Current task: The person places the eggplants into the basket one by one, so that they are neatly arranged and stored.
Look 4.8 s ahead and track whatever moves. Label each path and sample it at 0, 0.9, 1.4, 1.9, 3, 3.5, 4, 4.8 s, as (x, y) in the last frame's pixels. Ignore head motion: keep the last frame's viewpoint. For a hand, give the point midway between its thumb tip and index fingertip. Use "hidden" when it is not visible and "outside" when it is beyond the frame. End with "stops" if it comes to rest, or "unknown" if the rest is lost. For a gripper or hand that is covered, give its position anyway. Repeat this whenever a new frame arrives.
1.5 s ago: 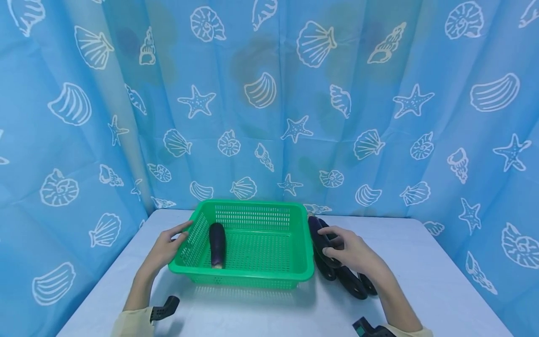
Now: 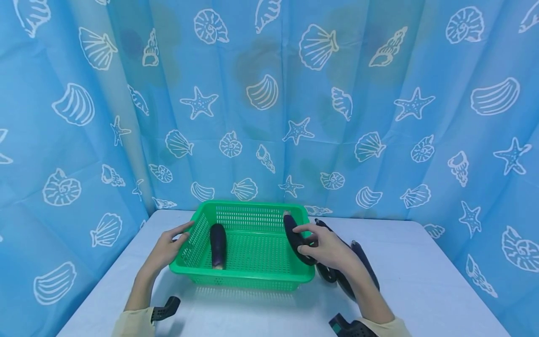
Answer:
dark purple eggplant: (296, 240) (286, 242) (279, 246) (272, 249) (254, 256) (248, 257) (241, 257) (234, 256)
right hand: (299, 236) (289, 237) (281, 242) (274, 246) (255, 251) (249, 253) (243, 253) (235, 251)

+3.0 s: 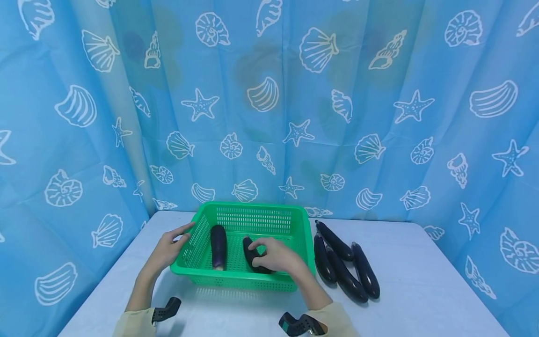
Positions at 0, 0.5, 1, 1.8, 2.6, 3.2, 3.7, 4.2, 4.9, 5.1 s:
dark purple eggplant: (254, 256) (248, 258) (241, 258) (234, 257) (228, 256) stops
right hand: (256, 252) (250, 254) (243, 254) (235, 252) (230, 252) (229, 256) (229, 258) (232, 261) (243, 258) (245, 259)

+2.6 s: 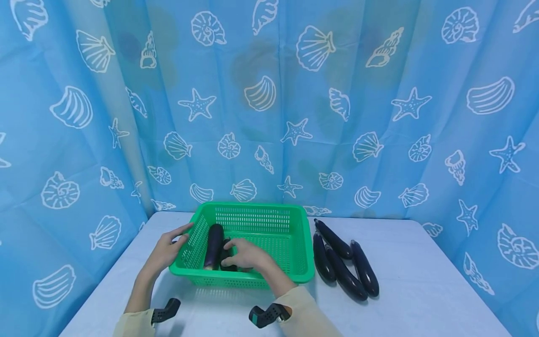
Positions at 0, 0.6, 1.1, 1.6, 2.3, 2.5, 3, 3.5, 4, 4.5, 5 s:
right hand: (229, 252) (228, 256) (228, 258) (231, 261) (243, 258) (244, 259) (250, 258) (256, 256) (265, 256) (276, 254) (290, 248)

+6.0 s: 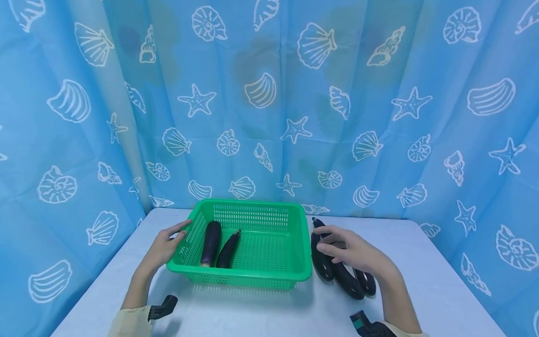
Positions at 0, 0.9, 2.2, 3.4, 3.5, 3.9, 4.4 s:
right hand: (317, 235) (346, 234) (357, 243) (358, 252) stops

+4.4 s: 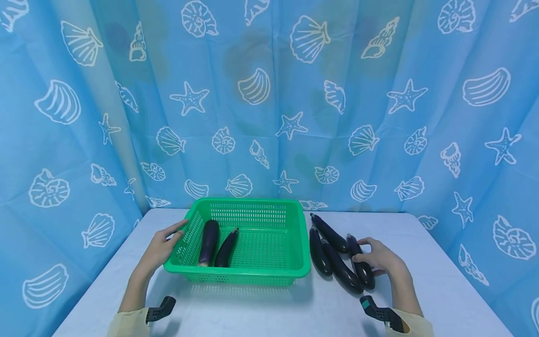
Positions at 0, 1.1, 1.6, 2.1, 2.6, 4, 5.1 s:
dark purple eggplant: (360, 262) (361, 261) (363, 260) (364, 257) (365, 253) (357, 246) (347, 244)
right hand: (357, 247) (358, 246) (361, 245) (362, 242) (363, 238) (356, 231) (345, 228)

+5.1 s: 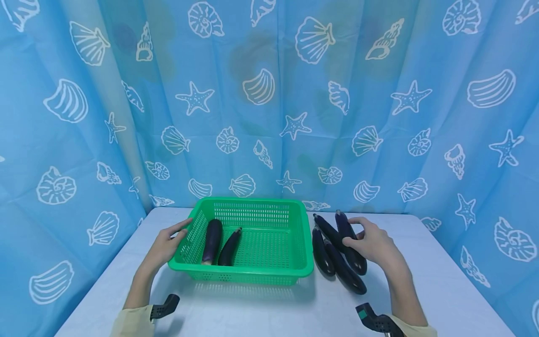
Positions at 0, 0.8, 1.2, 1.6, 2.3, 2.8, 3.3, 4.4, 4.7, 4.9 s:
dark purple eggplant: (350, 243) (340, 242) (334, 241) (327, 242) (320, 243) (314, 242) (307, 240) (292, 238) (287, 240) (285, 240)
right hand: (348, 228) (339, 226) (334, 226) (328, 226) (320, 225) (315, 225) (308, 223) (292, 223) (287, 224) (285, 224)

